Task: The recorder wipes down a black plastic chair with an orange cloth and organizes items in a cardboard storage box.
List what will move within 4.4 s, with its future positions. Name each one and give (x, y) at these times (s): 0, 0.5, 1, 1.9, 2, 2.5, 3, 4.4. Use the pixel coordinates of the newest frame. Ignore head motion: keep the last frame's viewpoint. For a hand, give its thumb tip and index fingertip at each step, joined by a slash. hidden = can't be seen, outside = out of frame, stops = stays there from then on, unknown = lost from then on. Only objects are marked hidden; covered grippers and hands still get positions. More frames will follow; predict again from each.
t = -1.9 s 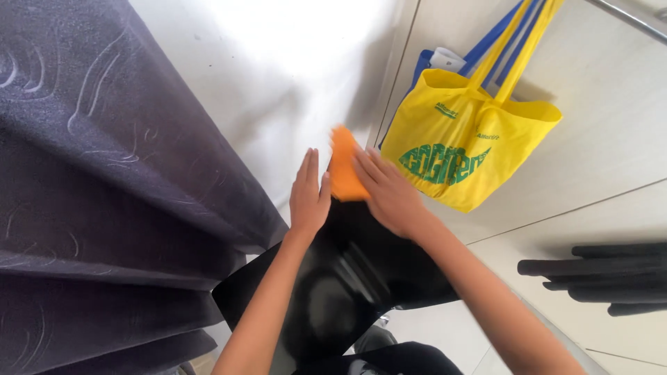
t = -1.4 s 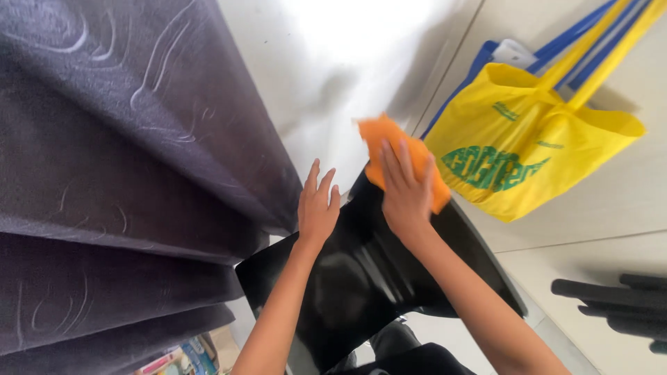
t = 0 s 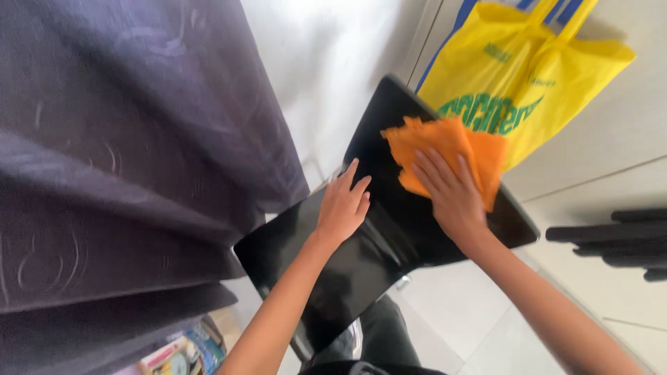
orange cloth: (448, 158) (425, 249) (376, 237) (304, 227) (306, 248) (335, 232) (294, 213) (311, 227)
left hand: (366, 196)/(367, 179) (299, 259)/(295, 260) (275, 294)/(274, 291) (279, 255)/(258, 241) (278, 253)/(257, 240) (274, 241)/(259, 231) (251, 224)/(244, 222) (249, 221)/(245, 218)
right hand: (435, 194)/(415, 160) (424, 277)/(411, 252) (393, 238)/(392, 216) (303, 245)/(300, 217) (305, 271)/(294, 246) (324, 236)/(329, 210) (275, 227)/(279, 199) (295, 242)/(293, 216)

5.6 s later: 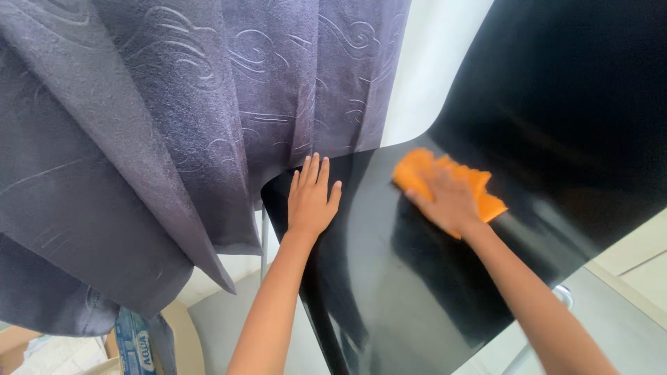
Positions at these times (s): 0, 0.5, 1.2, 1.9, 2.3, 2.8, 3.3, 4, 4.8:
orange cloth: (448, 190) (412, 200) (434, 173) (395, 184) (466, 214) (552, 194) (496, 250) (641, 161) (586, 230)
left hand: (338, 184)/(325, 158) (327, 175)/(312, 160) (320, 170)/(312, 160) (323, 172)/(317, 164) (324, 173)/(320, 173) (345, 181)/(340, 189) (377, 205)/(365, 185) (364, 212)/(354, 190) (366, 211)/(356, 194)
right hand: (408, 193)/(422, 169) (385, 220)/(387, 186) (391, 167)/(408, 148) (359, 182)/(380, 162) (424, 222)/(433, 195) (564, 205)/(562, 176) (526, 255)/(509, 246) (600, 198)/(620, 148) (548, 250)/(566, 231)

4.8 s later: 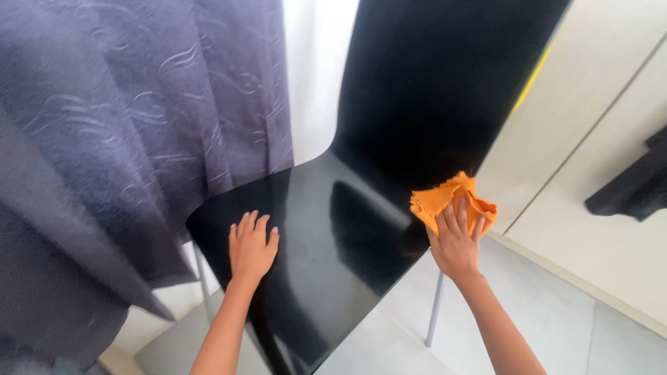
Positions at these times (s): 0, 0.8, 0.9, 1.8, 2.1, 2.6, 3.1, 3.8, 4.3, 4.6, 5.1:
orange cloth: (453, 206) (370, 203) (323, 217) (234, 229) (231, 240) (217, 189) (251, 235) hidden hidden hidden hidden
left hand: (274, 229)/(264, 215) (231, 225)/(226, 233) (226, 223)/(226, 238) (181, 249)/(182, 236) (181, 278)/(179, 280) outside outside outside outside outside outside
right hand: (429, 229)/(439, 210) (331, 219)/(341, 196) (288, 240)/(301, 208) (214, 266)/(210, 236) (199, 281)/(222, 276) (233, 178)/(229, 158) (147, 294)/(146, 281) (79, 373)/(74, 365) (93, 356)/(82, 357) (93, 352)/(80, 351) outside

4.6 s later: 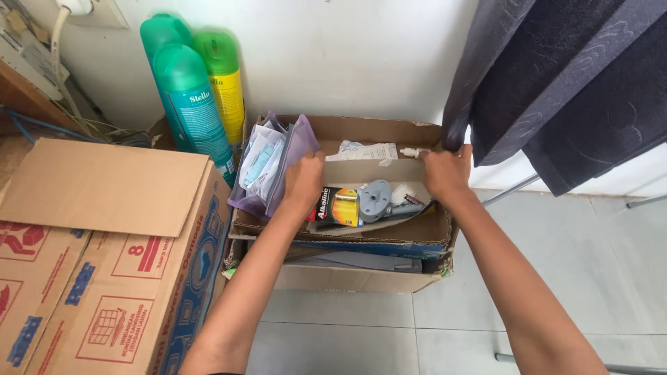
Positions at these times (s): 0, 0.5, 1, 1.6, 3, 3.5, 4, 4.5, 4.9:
purple zip pouch of face masks: (274, 164) (274, 164) (274, 164) (290, 168) (279, 171) (279, 166) (277, 169) (276, 178) (274, 178)
cardboard divider with yellow edge: (373, 172) (372, 180) (367, 193) (369, 172) stops
left hand: (314, 166)/(318, 162) (314, 190)/(321, 158) (333, 202)/(336, 192) (261, 178)/(248, 159) (294, 184)/(284, 181) (295, 181)/(274, 167) (291, 152)/(268, 127) (282, 105)/(278, 104) (279, 108)/(274, 109)
right hand: (437, 173)/(422, 164) (421, 198)/(413, 165) (398, 220)/(396, 190) (286, 180)/(275, 158) (301, 138)/(290, 135) (305, 142)/(297, 139) (289, 108)/(280, 107) (283, 115)/(276, 100) (292, 132)/(287, 123)

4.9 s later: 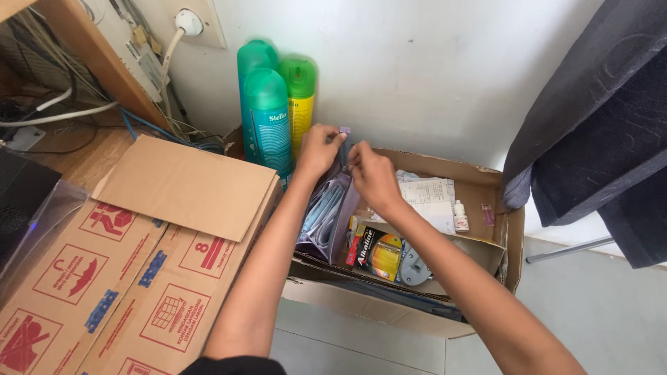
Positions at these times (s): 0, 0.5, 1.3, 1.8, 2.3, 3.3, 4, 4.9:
stack of paper receipts: (425, 201) (425, 201) (417, 201) (416, 201) (417, 194) (408, 193) stops
left hand: (345, 135)/(340, 135) (350, 194)/(330, 167) (391, 206)/(374, 189) (385, 213)/(376, 198) (386, 214)/(377, 188) (366, 207)/(353, 180) (307, 242)/(293, 216) (310, 238)/(302, 223)
right hand: (356, 165)/(353, 155) (357, 171)/(356, 161) (434, 216)/(453, 214) (430, 215)/(442, 214) (429, 206)/(434, 200) (420, 214)/(436, 201) (513, 257)/(531, 234) (537, 248)/(527, 239)

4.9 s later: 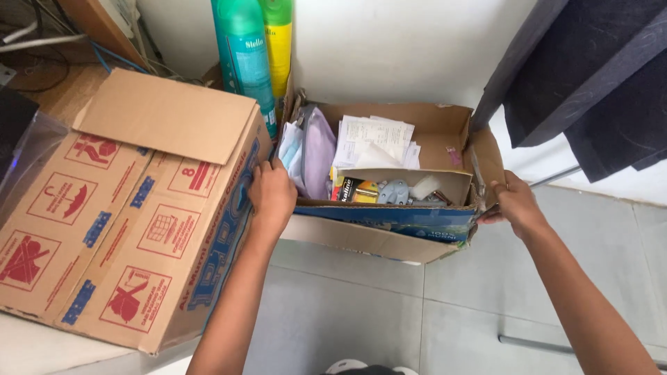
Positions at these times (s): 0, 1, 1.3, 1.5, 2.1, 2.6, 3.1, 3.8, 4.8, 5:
open blue cardboard box: (380, 175) (380, 162) (377, 160) (376, 159) (389, 155) outside stops
dark purple curtain: (584, 78) (584, 78) (584, 78) (584, 78) (584, 78) (584, 78) outside hidden hidden hidden
left hand: (286, 180)/(277, 166) (274, 168)/(266, 122) (272, 164)/(269, 131) (273, 164)/(271, 132) (301, 142)/(296, 121) unknown
right hand: (496, 182)/(489, 177) (481, 204)/(478, 178) (475, 201)/(476, 175) (472, 203)/(474, 178) (481, 182)/(500, 174) outside unknown

